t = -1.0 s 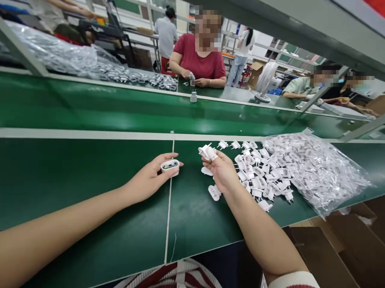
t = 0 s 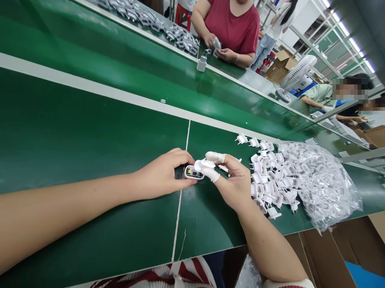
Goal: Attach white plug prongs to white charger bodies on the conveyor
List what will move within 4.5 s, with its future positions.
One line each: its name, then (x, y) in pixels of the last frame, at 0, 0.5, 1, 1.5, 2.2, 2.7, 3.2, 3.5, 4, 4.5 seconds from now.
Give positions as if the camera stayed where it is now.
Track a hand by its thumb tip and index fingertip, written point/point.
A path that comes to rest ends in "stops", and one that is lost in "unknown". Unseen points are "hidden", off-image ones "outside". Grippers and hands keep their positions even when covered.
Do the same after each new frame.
white charger body: (192, 173) (186, 172) (184, 171) (185, 172) (186, 173) (187, 174) (192, 162) (195, 172) (195, 176) (195, 172)
white two-prong plug cap: (203, 166) (193, 170) (191, 171) (192, 171) (193, 172) (193, 173) (191, 149) (195, 154) (194, 156) (196, 153)
left hand: (199, 179)/(196, 172) (198, 179)/(196, 174) (197, 179)/(195, 173) (197, 179)/(194, 174) (200, 181)/(195, 175) (200, 182)/(199, 174) (201, 169)/(197, 164) (203, 176)/(202, 172) (192, 160)/(208, 178) (190, 158)/(208, 173)
right hand: (203, 168)/(205, 155) (198, 170)/(195, 165) (198, 170)/(195, 165) (199, 169)/(199, 166) (205, 173)/(200, 171) (199, 174)/(198, 169) (200, 176)/(210, 147) (202, 177)/(199, 159) stops

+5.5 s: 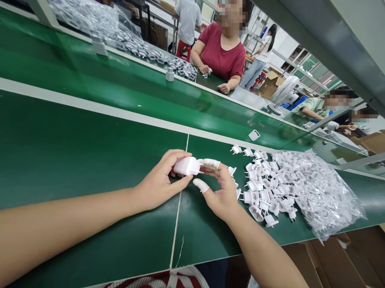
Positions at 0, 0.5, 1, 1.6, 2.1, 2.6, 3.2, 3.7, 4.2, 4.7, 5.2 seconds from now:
white charger body: (182, 166) (181, 170) (185, 183) (186, 178) (173, 133) (163, 107) (32, 62) stops
white two-prong plug cap: (194, 166) (198, 169) (201, 180) (201, 178) (181, 129) (164, 101) (18, 46) stops
white charger body: (254, 135) (254, 135) (254, 135) (254, 135) (254, 135) (254, 135) (230, 130) (198, 184) (186, 178) (184, 179) (182, 180)
white two-prong plug cap: hidden hidden hidden hidden (222, 175) (224, 166) (238, 166) (208, 175) (190, 175) (186, 176) (186, 177)
left hand: (189, 175)/(192, 157) (189, 177)/(190, 160) (194, 193)/(197, 169) (192, 186)/(200, 162) (189, 143)/(186, 130) (178, 109)/(167, 96) (215, 134)/(213, 124) (197, 194)/(202, 170) (196, 184)/(197, 182) stops
right hand: (195, 181)/(202, 161) (198, 177)/(203, 162) (191, 188)/(199, 177) (194, 182)/(203, 176) (231, 163)/(232, 151) (228, 174)/(220, 163) (231, 161)/(224, 162) (205, 173)/(206, 169) (201, 175)/(195, 173) (201, 176)/(196, 174) (203, 178)/(196, 173)

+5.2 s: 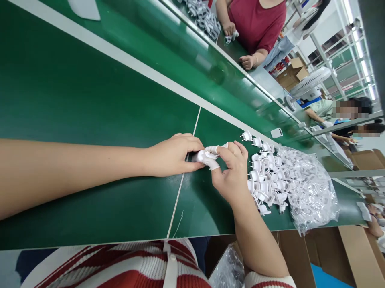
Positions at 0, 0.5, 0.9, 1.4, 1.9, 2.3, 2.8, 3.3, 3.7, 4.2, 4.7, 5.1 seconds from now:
white charger body: (196, 158) (221, 151) (215, 155) (215, 157) (215, 160) (268, 102) (197, 41) (215, 36) stops
white two-prong plug cap: (203, 156) (220, 135) (219, 138) (223, 135) (221, 137) (263, 88) (192, 26) (213, 13) stops
white charger body: (277, 133) (277, 133) (277, 133) (277, 133) (277, 133) (277, 133) (277, 133) (266, 115) (236, 160) (208, 161) (199, 159) (197, 158)
white two-prong plug cap: hidden hidden hidden hidden hidden hidden (235, 152) (261, 152) (242, 149) (230, 156) (211, 158) (207, 157)
left hand: (206, 166)/(206, 160) (214, 154)/(212, 144) (215, 158)/(214, 152) (208, 143)/(227, 161) (204, 143)/(222, 159) (213, 120)/(209, 110) (191, 44)/(154, 37) (246, 119)/(241, 111) (211, 159)/(218, 143) (208, 172)/(210, 154) (206, 167)/(207, 160) (205, 166)/(207, 161)
right hand: (215, 160)/(209, 153) (232, 154)/(236, 142) (211, 166)/(219, 144) (220, 163)/(224, 141) (217, 162)/(219, 144) (235, 159)/(238, 145) (239, 165)/(229, 154) (272, 145)/(263, 143) (249, 143)/(246, 140) (231, 151)/(230, 145) (216, 160)/(218, 147) (212, 159)/(211, 148)

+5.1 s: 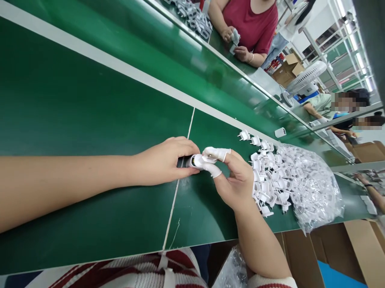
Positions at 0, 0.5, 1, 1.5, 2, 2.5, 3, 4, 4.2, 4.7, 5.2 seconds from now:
white charger body: (191, 162) (189, 162) (188, 162) (199, 158) (207, 155) (207, 105) (189, 55) (137, 27) stops
white two-prong plug cap: (200, 161) (195, 162) (195, 162) (205, 158) (213, 165) (206, 87) (189, 43) (132, 5) (132, 5) (132, 5) hidden
white charger body: (280, 133) (280, 133) (280, 133) (280, 133) (280, 133) (280, 133) (280, 133) (232, 165) (216, 170) (199, 162) (192, 161)
white two-prong plug cap: hidden hidden hidden hidden hidden (229, 179) (217, 159) (237, 154) (224, 156) (216, 155) (201, 157)
left hand: (200, 169)/(202, 164) (199, 169)/(201, 163) (200, 169)/(200, 165) (196, 158)/(207, 152) (194, 157)/(208, 145) (195, 109)/(186, 100) (180, 64)/(168, 43) (213, 160)/(205, 148) (204, 173)/(205, 154) (201, 169)/(201, 159) (200, 168)/(199, 161)
right hand: (206, 162)/(204, 151) (206, 160)/(197, 155) (210, 161)/(201, 159) (201, 162)/(213, 140) (206, 163)/(212, 150) (247, 191)/(228, 179) (218, 168)/(212, 162) (247, 152)/(232, 144) (227, 155)/(225, 146) (218, 161)/(222, 150) (210, 161)/(207, 155)

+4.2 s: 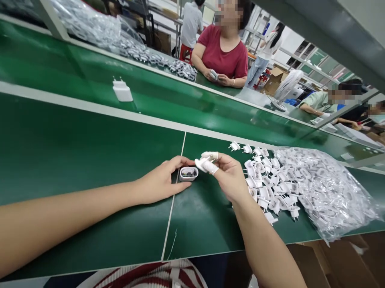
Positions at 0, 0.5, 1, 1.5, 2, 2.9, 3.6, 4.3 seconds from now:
white charger body: (188, 174) (185, 173) (182, 174) (178, 175) (179, 174) (177, 171) (182, 169) (193, 179)
white two-prong plug cap: (202, 164) (197, 165) (184, 169) (182, 171) (183, 172) (179, 186) (180, 158) (185, 165)
left hand: (193, 183)/(194, 167) (190, 180)/(192, 172) (189, 179)/(191, 174) (188, 179)/(192, 174) (187, 179)/(190, 175) (180, 177)/(189, 169) (190, 171)/(189, 167) (190, 176)/(193, 172)
right hand: (202, 163)/(204, 157) (200, 169)/(201, 160) (193, 171)/(188, 166) (190, 172)/(186, 168) (194, 171)/(191, 170) (187, 179)/(191, 158) (182, 184)/(194, 154) (183, 188)/(185, 168)

